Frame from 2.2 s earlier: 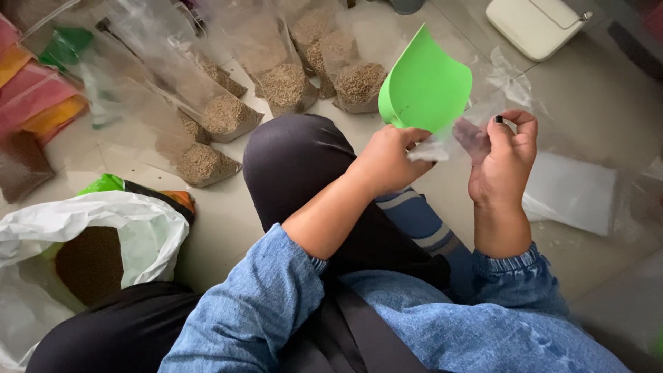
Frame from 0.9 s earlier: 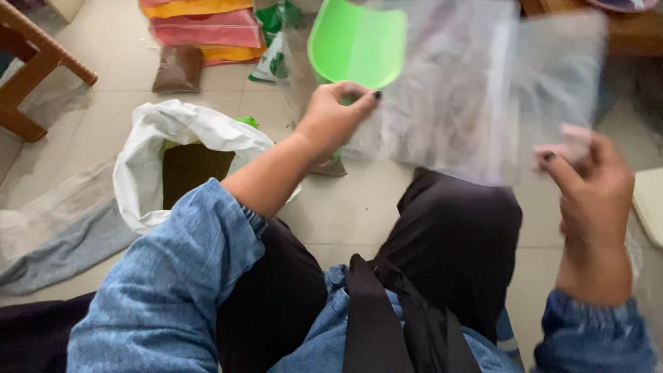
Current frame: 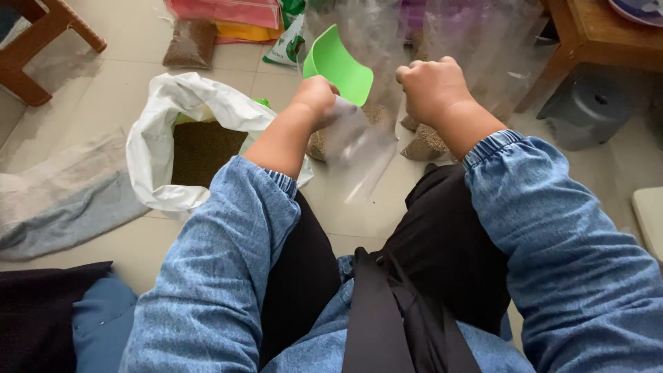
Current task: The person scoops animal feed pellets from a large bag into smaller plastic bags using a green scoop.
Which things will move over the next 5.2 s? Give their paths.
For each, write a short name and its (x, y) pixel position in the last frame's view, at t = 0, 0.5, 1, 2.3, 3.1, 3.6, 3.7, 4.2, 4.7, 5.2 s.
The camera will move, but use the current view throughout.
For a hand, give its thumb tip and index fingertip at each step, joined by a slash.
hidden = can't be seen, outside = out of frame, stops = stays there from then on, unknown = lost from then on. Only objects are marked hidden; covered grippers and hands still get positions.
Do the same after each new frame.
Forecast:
green plastic scoop: (338, 68) (342, 66) (340, 63) (343, 69) (328, 59) (323, 52) (322, 51) (318, 47) (300, 47) (309, 61)
empty clear plastic bag: (357, 150) (341, 146) (337, 143) (362, 139) (367, 139) (367, 143) (368, 145) (371, 148) (358, 120) (361, 135)
left hand: (338, 102)/(349, 106) (341, 109)/(346, 111) (344, 117)/(346, 114) (343, 114)/(343, 114) (351, 104)/(339, 104) (343, 118)/(338, 99) (340, 118)/(336, 98) (346, 114)/(334, 92) (346, 93)/(316, 85) (318, 106)/(319, 103)
right hand: (414, 90)/(409, 84) (367, 118)/(354, 89) (361, 110)/(356, 102) (381, 118)/(381, 117) (385, 123)/(370, 126) (373, 131)/(363, 116) (372, 127)/(363, 115) (386, 110)/(360, 115) (364, 116)/(354, 89) (399, 111)/(393, 111)

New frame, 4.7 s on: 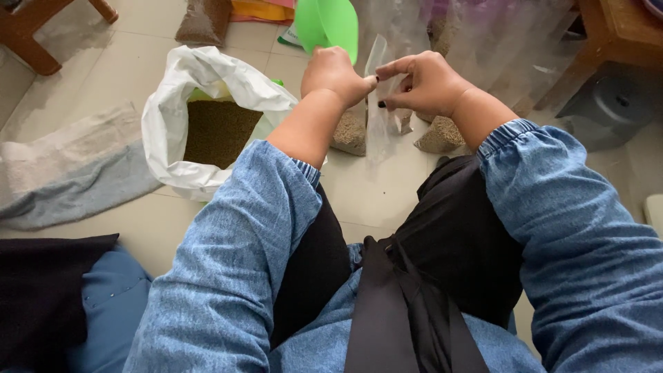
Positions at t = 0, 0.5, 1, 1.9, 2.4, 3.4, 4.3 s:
green plastic scoop: (326, 28) (334, 44) (348, 46) (400, 23) (395, 10) (402, 21) (415, 14)
empty clear plastic bag: (380, 109) (381, 125) (374, 112) (362, 128) (378, 132) (382, 127) (382, 116)
left hand: (370, 80)/(339, 70) (340, 92)/(340, 89) (356, 97)/(350, 94) (380, 87)/(375, 90) (386, 102)/(382, 100) (381, 102)/(379, 94) (351, 92)/(370, 91)
right hand: (389, 106)/(380, 77) (423, 102)/(416, 102) (422, 58)/(413, 50) (395, 52)/(382, 80) (407, 51)/(387, 66) (404, 90)/(407, 87) (417, 100)/(432, 77)

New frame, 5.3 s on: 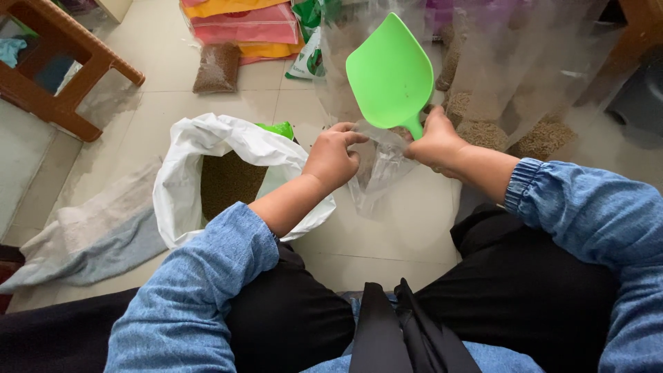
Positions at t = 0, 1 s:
right hand: (414, 125)/(424, 127) (388, 155)/(424, 110)

